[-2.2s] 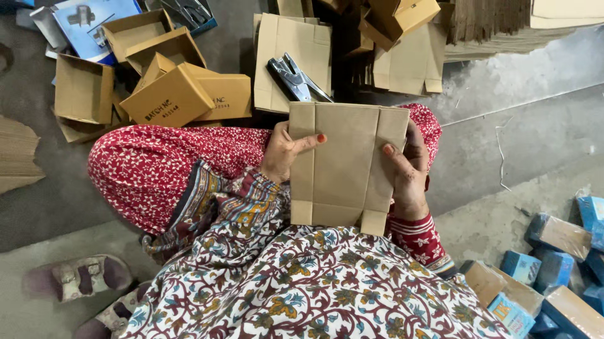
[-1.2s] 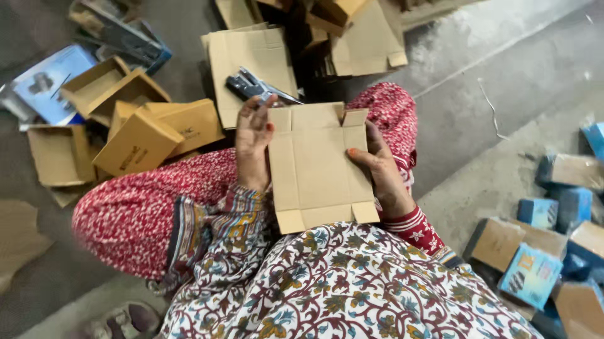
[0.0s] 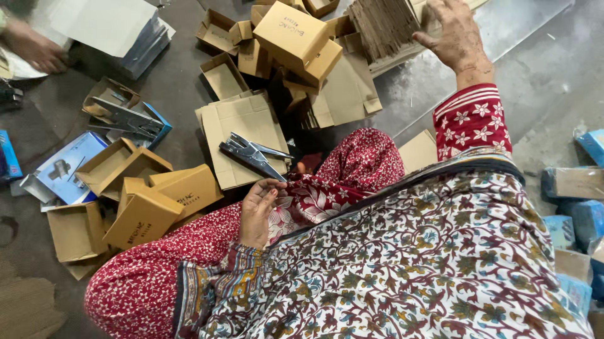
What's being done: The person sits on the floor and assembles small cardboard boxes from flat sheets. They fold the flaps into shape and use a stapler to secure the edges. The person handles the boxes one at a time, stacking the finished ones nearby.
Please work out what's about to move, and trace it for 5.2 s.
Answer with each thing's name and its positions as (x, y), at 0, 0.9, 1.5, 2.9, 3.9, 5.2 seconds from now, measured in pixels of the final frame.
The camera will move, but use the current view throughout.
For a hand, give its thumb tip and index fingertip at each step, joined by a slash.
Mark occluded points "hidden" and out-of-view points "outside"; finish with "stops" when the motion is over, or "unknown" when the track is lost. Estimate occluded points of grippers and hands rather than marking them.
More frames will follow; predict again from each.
bunch of flat cardboard box blanks: hidden outside outside (337, 150) (296, 158) (330, 136)
left hand: (275, 191)/(277, 182) (275, 185)/(278, 177) (276, 182)/(279, 175) (302, 168)/(278, 145) (271, 161)/(243, 144) (300, 165)/(281, 147)
right hand: (410, 33)/outside outside outside (359, 154)/(363, 134) (315, 143)/(315, 116) (353, 152)/(360, 120)

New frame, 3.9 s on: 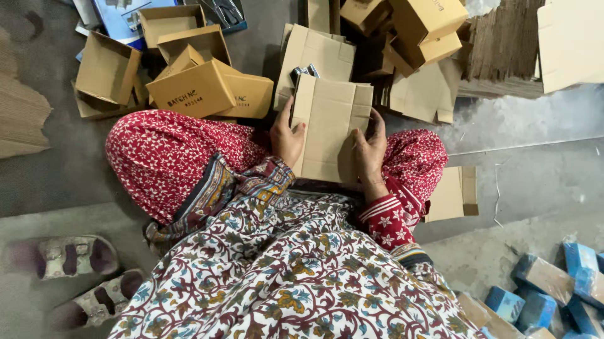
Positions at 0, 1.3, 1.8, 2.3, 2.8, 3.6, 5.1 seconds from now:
bunch of flat cardboard box blanks: (330, 130) (379, 127) (349, 177) (341, 183) (344, 185) (404, 110) (337, 188)
bunch of flat cardboard box blanks: hidden (317, 113) (317, 113) (317, 113) (317, 113) (318, 132) (322, 107)
left hand: (306, 120)/(292, 88) (336, 137)/(331, 110) (323, 164)/(333, 111) (329, 140)/(328, 122) (330, 149)/(329, 132) (310, 125)/(319, 97) (309, 144)/(311, 117)
right hand: (355, 127)/(370, 102) (387, 153)/(416, 129) (387, 168)/(402, 129) (381, 168)/(394, 140) (396, 162)/(403, 159) (437, 146)/(439, 142) (373, 193)/(387, 166)

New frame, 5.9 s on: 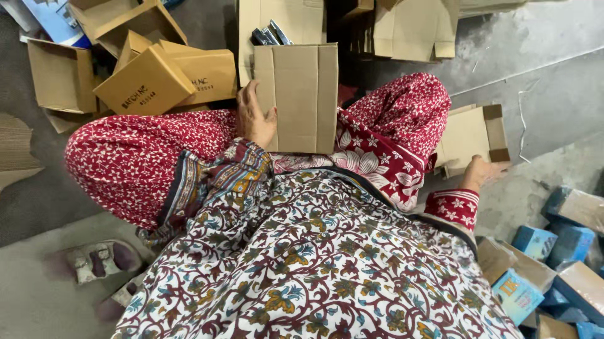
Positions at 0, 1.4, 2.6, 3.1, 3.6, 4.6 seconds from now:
bunch of flat cardboard box blanks: (296, 98) (358, 92) (340, 149) (334, 146) (332, 150) (349, 132)
left hand: (277, 107)/(255, 73) (330, 105)/(319, 69) (319, 114)/(318, 89) (317, 106)/(309, 86) (312, 111)/(304, 98) (321, 101)/(320, 87)
right hand: (479, 147)/(528, 150) (378, 102)/(402, 72) (381, 128)/(384, 91) (383, 126)/(386, 120) (383, 109)/(381, 97) (390, 116)/(405, 77)

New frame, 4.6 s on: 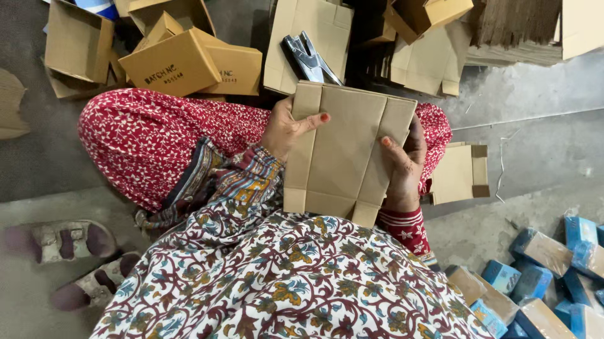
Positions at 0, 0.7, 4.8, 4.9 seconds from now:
bunch of flat cardboard box blanks: (347, 151) (337, 174) (479, 165) (479, 165)
left hand: (326, 117)/(326, 104) (323, 138)/(307, 134) (291, 130)/(296, 124) (291, 129)/(297, 123)
right hand: (388, 142)/(406, 109) (381, 140)/(390, 129) (592, 20)/outside (578, 41)/outside

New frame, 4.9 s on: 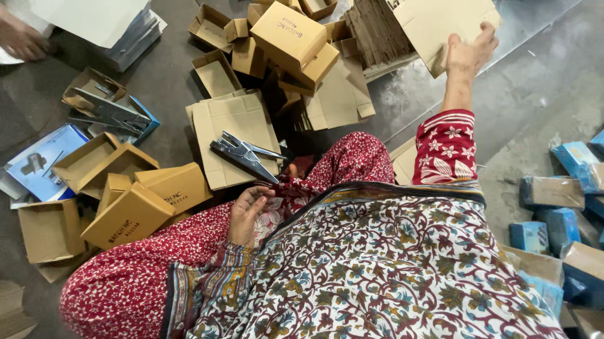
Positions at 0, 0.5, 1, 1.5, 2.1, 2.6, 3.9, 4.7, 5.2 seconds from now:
bunch of flat cardboard box blanks: (444, 24) (444, 16) (452, 4) (330, 97) (346, 168) (315, 192) (314, 168) (311, 197) (314, 209)
left hand: (265, 198)/(267, 190) (265, 191)/(267, 184) (267, 190)/(269, 182) (263, 174)/(248, 148) (320, 182)/(307, 160) (279, 182)/(266, 147) (298, 192)/(274, 167) (275, 174)/(275, 167) (280, 190)/(267, 194)
right hand: (449, 20)/(489, 1) (439, 28)/(459, 30) outside (383, 117)/(377, 85) (369, 171)/(366, 153) (346, 162)/(340, 129) (327, 160)/(329, 140) (340, 168)/(334, 135) (344, 159)/(345, 160)

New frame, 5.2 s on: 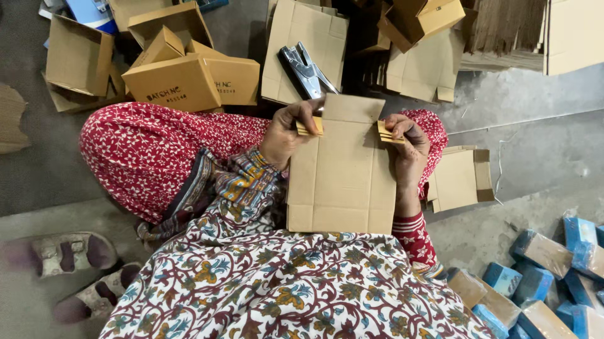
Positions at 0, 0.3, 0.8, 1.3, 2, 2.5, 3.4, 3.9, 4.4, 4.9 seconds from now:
bunch of flat cardboard box blanks: (343, 168) (342, 153) (329, 72) (338, 157) (346, 151) (494, 177) (571, 172) stops
bunch of flat cardboard box blanks: hidden hidden hidden hidden hidden hidden hidden hidden (546, 56) (503, 23)
left hand: (320, 133)/(307, 131) (308, 106)/(303, 71) (286, 94)/(283, 85) (319, 115)/(320, 104) (313, 111)/(305, 85) (292, 111)/(299, 94) (403, 199)/(424, 188) (393, 206)/(413, 177) (357, 163)/(368, 152) (340, 115)/(352, 102)
right hand: (395, 134)/(395, 136) (397, 121)/(401, 101) (350, 150)/(355, 131) (385, 137)/(393, 124) (372, 145)/(382, 116) (489, 194)/(501, 189) (534, 144)/(547, 108) (440, 123)/(458, 101) (566, 52)/(572, 53) (494, 81)/(513, 51)

